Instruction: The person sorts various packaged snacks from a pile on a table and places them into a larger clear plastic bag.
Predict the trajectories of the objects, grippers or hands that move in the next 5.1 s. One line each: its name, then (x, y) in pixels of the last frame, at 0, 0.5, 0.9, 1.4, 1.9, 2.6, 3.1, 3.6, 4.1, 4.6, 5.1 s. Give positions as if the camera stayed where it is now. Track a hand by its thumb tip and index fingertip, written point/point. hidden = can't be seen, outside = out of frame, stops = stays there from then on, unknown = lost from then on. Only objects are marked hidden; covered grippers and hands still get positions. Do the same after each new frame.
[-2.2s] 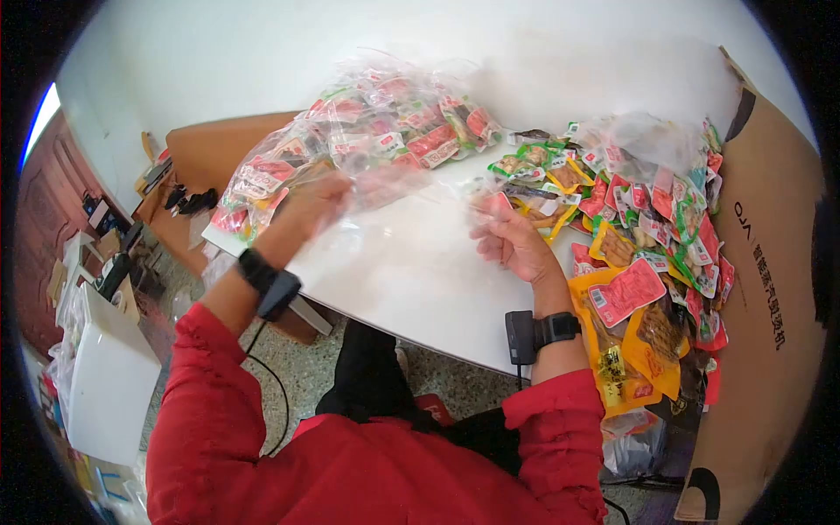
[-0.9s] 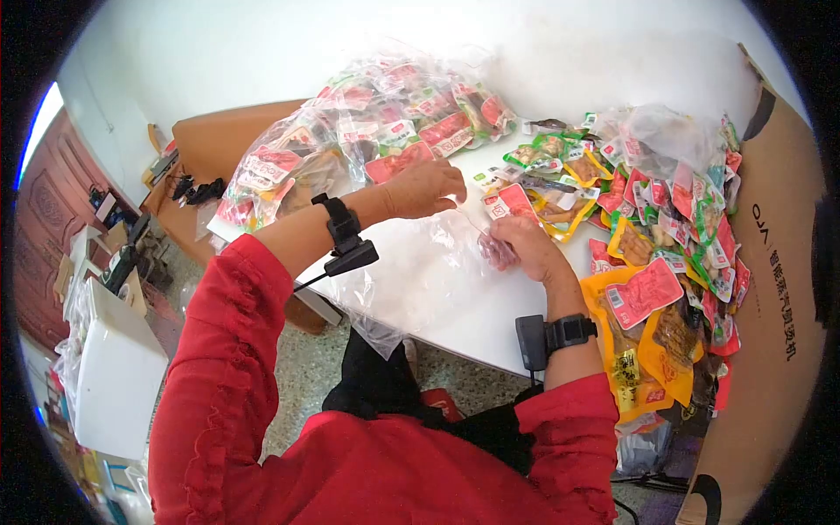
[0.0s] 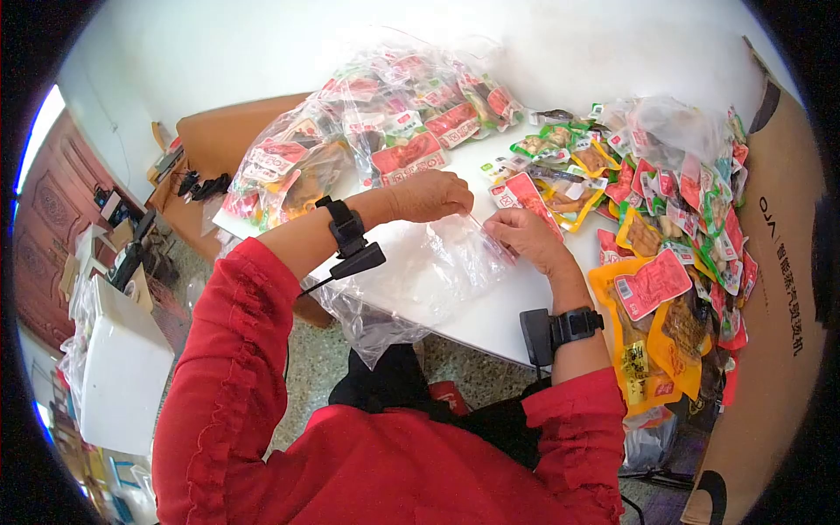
clear plastic zip bag: (417, 280) (426, 276) (431, 287) (438, 290) (469, 276) (479, 268) (466, 266) stops
yellow snack packet with white label: (572, 198) (572, 198) (572, 198) (572, 198) (565, 200) (591, 170) (526, 193) (523, 205) stops
left hand: (462, 213)/(460, 213) (473, 213)/(485, 203) (472, 216)/(477, 208) (450, 223)/(456, 218) (500, 206)/(500, 204) (523, 199)/(532, 205) (518, 176)/(527, 171) (520, 194)/(529, 191) stops
right hand: (489, 234)/(488, 237) (490, 230)/(496, 235) (495, 218)/(500, 227) (507, 222)/(511, 228) (594, 185)/(599, 181) (614, 178)/(626, 160) (556, 178)/(554, 168) (533, 191)/(528, 188) (537, 190)/(535, 187) (550, 187)/(541, 187) (550, 188)/(541, 188)

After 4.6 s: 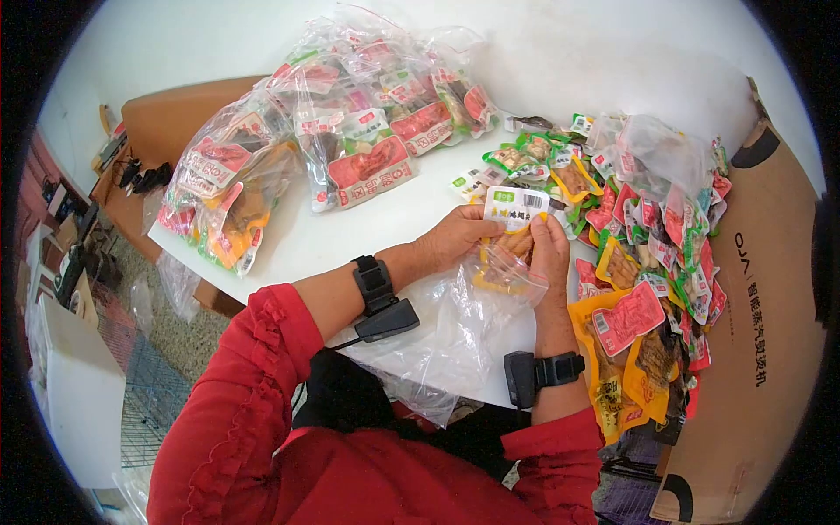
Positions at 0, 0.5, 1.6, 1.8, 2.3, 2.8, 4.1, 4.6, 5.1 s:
yellow snack packet with white label: (511, 239) (512, 241) (526, 231) (526, 230) (527, 228) (528, 228) (523, 211) (534, 208) (532, 207)
left hand: (504, 226)/(514, 221) (505, 228)/(516, 222) (505, 241)/(518, 232) (506, 238)/(515, 237) (506, 232)/(513, 240) (506, 232)/(511, 239) (507, 224)/(517, 219) (511, 237)/(517, 230) (508, 233)/(517, 223)
right hand: (537, 218)/(525, 215) (536, 219)/(525, 216) (556, 217)/(547, 222) (557, 217)/(547, 222) (562, 215)/(548, 219) (563, 216)/(549, 218) (543, 218)/(541, 217) (554, 216)/(552, 215) (551, 217)/(550, 215)

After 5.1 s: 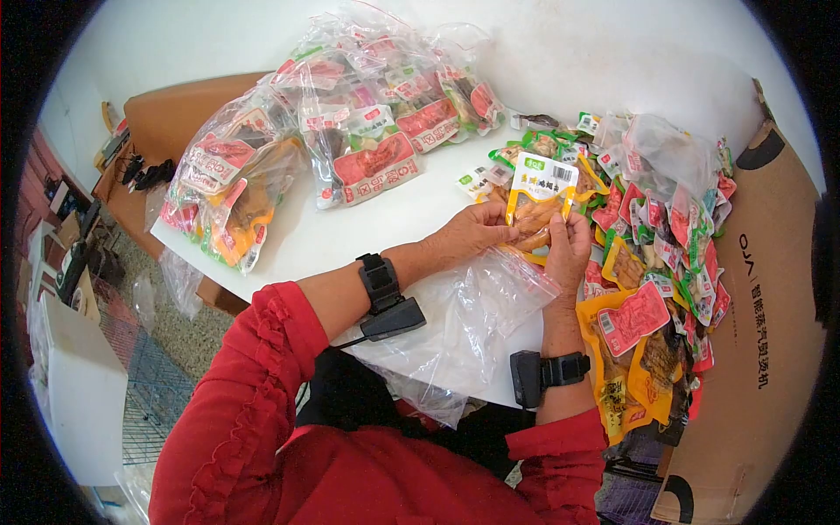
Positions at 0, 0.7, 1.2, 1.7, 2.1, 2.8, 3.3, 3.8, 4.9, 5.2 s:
clear plastic zip bag: (462, 332) (462, 332) (462, 332) (462, 332) (462, 332) (462, 332) (444, 327) (450, 325) (467, 322) (461, 320)
yellow snack packet with white label: (539, 206) (552, 209) (555, 217) (550, 221) (548, 221) (545, 233) (542, 226) (560, 215) (525, 258) (477, 319)
left hand: (515, 232)/(524, 222) (527, 250)/(542, 219) (521, 235)/(524, 227) (506, 216)/(513, 222) (507, 217)/(512, 224) (520, 241)/(524, 229) (517, 220)/(527, 219) (517, 219)/(523, 228) (505, 251)/(506, 238) (507, 243)/(504, 228)
right hand: (558, 216)/(557, 214) (555, 213)/(535, 193) (580, 212)/(554, 202) (594, 216)/(570, 201) (592, 218)/(572, 204) (591, 216)/(567, 206) (610, 212)/(571, 183) (593, 214)/(590, 202) (552, 235)/(548, 212) (526, 259)/(511, 245)

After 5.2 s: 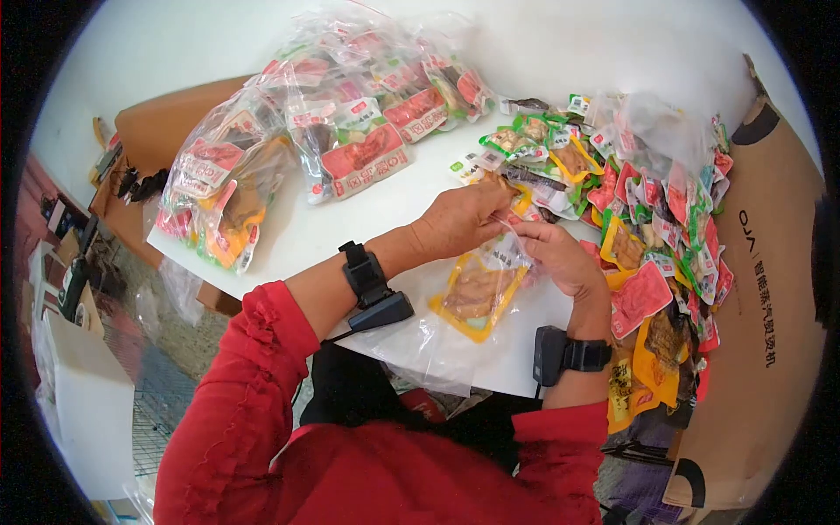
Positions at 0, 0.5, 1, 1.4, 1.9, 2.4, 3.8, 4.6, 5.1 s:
clear plastic zip bag: (457, 308) (450, 313) (464, 316) (461, 318) (451, 316) (462, 329) stops
green snack packet with pale pieces: (505, 140) (505, 140) (505, 140) (505, 140) (501, 143) (530, 151) (530, 213) (526, 207) (522, 210)
left hand: (500, 228)/(496, 212) (500, 232)/(500, 218) (502, 242)/(504, 235) (501, 245)/(505, 234) (500, 228)/(508, 214) (497, 191)/(497, 193) (520, 236)/(526, 217) (515, 227)/(529, 209) (508, 242)/(525, 187)
right hand: (521, 243)/(505, 230) (513, 253)/(503, 255) (576, 202)/(569, 195) (551, 185)/(555, 165) (500, 156)/(512, 124) (540, 160)/(538, 141) (570, 184)/(556, 184) (568, 188)/(558, 185) (553, 188)/(547, 184)

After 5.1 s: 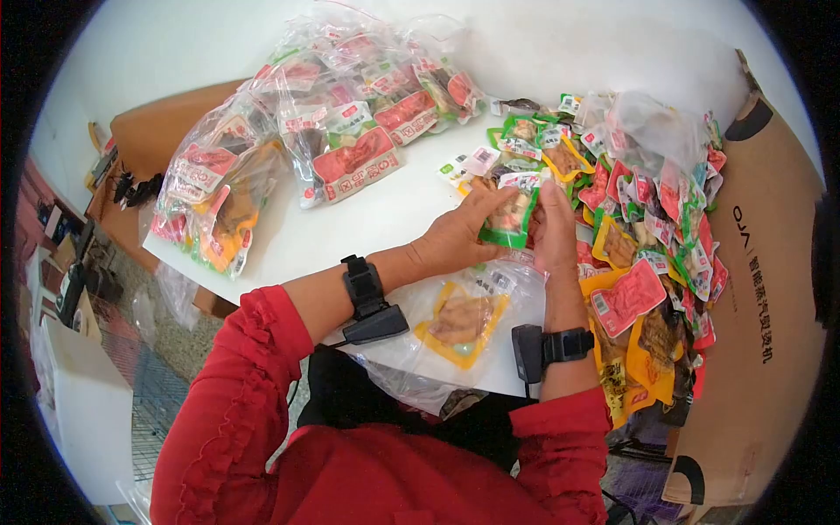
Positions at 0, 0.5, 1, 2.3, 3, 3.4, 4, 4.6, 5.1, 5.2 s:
green snack packet with pale pieces: (512, 210) (529, 216) (526, 213) (524, 210) (525, 208) (529, 216) (506, 238) stops
left hand: (498, 243)/(514, 188) (511, 235)/(524, 219) (510, 237)/(521, 222) (507, 235)/(522, 221) (504, 221)/(515, 213) (508, 225)/(514, 218) (493, 204)/(506, 210) (484, 195)/(490, 220) stops
right hand: (542, 188)/(537, 184) (555, 186)/(544, 170) (567, 184)/(540, 172) (570, 186)/(541, 178) (570, 186)/(542, 178) (566, 190)/(543, 182) (530, 194)/(513, 201) (534, 194)/(517, 198) stops

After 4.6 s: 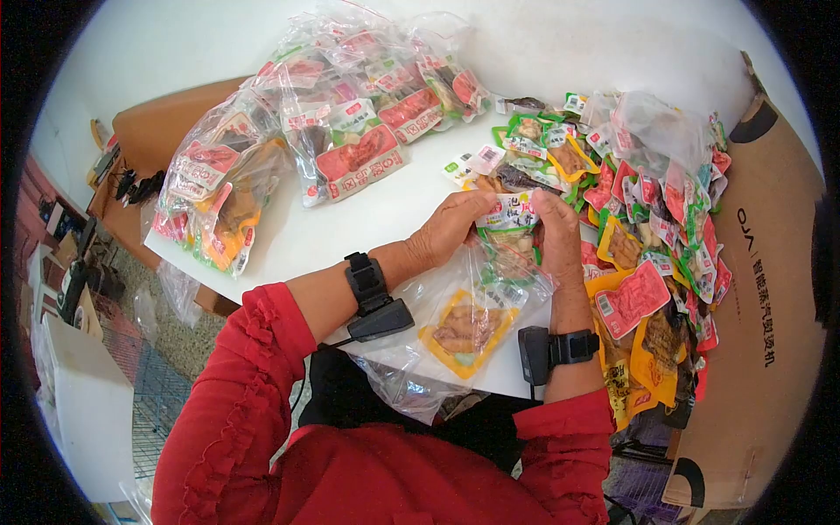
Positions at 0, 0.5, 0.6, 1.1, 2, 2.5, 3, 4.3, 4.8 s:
green snack packet with pale pieces: (509, 238) (511, 236) (511, 236) (512, 236) (509, 235) (525, 218) (525, 210) (524, 202) (549, 232)
left hand: (489, 194)/(495, 220) (490, 191)/(498, 219) (491, 191)/(497, 219) (493, 190)/(501, 217) (494, 193)/(500, 217) (523, 247)/(530, 229) (517, 243)/(530, 223) (507, 225)/(517, 198) (515, 241)/(536, 198)
right hand: (540, 194)/(523, 198) (542, 192)/(526, 196) (543, 192)/(526, 196) (542, 193)/(525, 196) (543, 193)/(526, 196) (566, 188)/(550, 188) (559, 187)/(541, 181) (557, 197)/(551, 182) (590, 201)/(572, 202)

